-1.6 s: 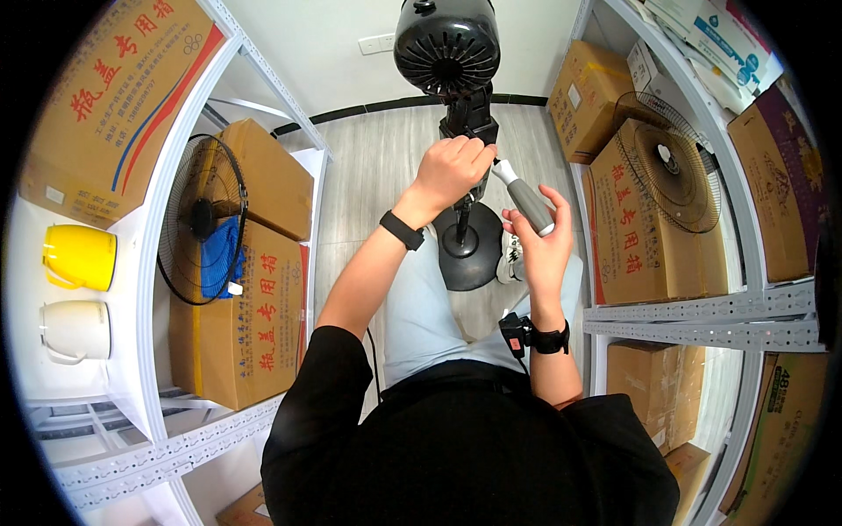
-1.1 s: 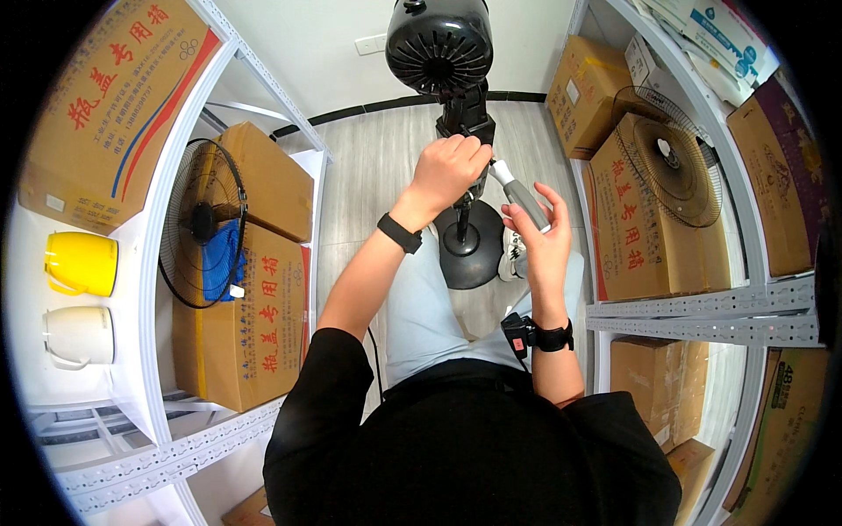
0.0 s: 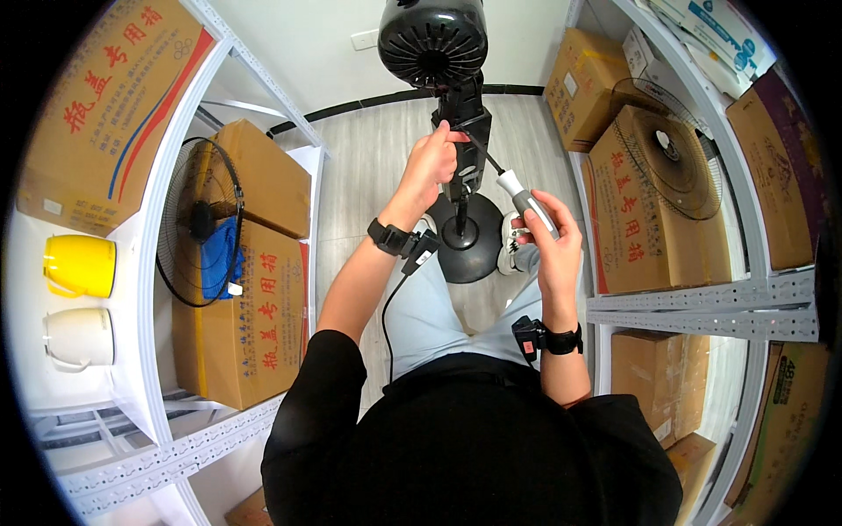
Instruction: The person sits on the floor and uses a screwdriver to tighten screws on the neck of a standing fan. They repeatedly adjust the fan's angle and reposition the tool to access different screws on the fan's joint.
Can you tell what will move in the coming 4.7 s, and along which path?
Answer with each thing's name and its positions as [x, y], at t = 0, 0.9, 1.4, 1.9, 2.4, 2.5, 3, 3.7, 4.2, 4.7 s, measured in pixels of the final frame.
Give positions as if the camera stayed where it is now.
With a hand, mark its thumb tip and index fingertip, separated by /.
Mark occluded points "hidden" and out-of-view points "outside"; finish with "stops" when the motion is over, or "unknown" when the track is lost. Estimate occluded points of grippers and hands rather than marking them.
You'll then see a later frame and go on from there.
screwdriver with grey and white handle: [518, 195] [508, 181] [507, 180] [509, 185] [515, 176] [514, 175] [522, 184] [530, 190] [540, 168] [535, 163]
left hand: [448, 128]/[461, 141] [474, 126]/[445, 105] [473, 126]/[444, 104] [473, 127]/[443, 104] [472, 126]/[443, 105] [473, 125]/[443, 105] [473, 126]/[441, 101] [449, 127]/[441, 124] [416, 113]/[429, 105] [462, 124]/[450, 107]
right hand: [527, 211]/[532, 190] [516, 198]/[523, 182] [514, 204]/[530, 189] [510, 205]/[535, 186] [518, 199]/[544, 185] [517, 199]/[543, 184] [527, 209]/[547, 197] [542, 213]/[562, 201] [549, 188]/[565, 181] [548, 178]/[559, 174]

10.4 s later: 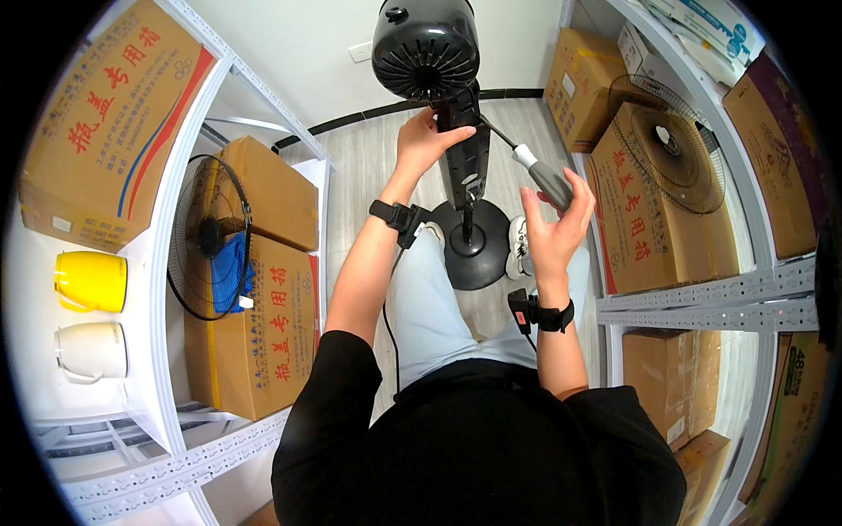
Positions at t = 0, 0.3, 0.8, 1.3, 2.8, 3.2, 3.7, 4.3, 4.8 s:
screwdriver with grey and white handle: [535, 167] [534, 167] [533, 170] [532, 169] [532, 174] [524, 181] [534, 169] [542, 180] [535, 173]
right hand: [535, 187]/[564, 169] [538, 187]/[560, 172] [535, 189]/[558, 173] [533, 188]/[557, 173] [539, 195]/[556, 183] [523, 190]/[545, 179] [541, 184]/[561, 175] [548, 205]/[562, 192] [539, 192]/[555, 182]

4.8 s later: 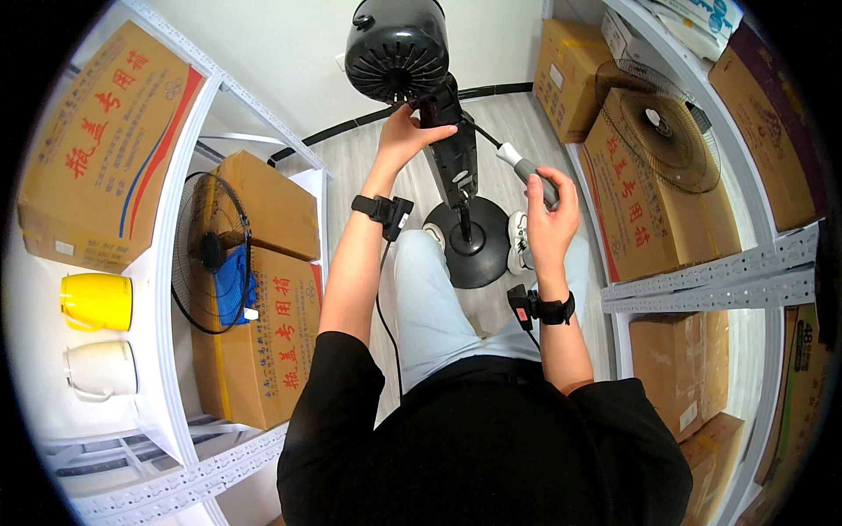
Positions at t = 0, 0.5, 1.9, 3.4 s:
screwdriver with grey and white handle: [521, 164] [520, 160] [530, 185] [504, 169]
left hand: [452, 128]/[433, 111] [449, 129]/[433, 113] [454, 148]/[442, 128] [460, 183]/[490, 177]
right hand: [527, 183]/[542, 172] [528, 179]/[539, 171] [539, 205]/[555, 194] [510, 192]/[487, 189]

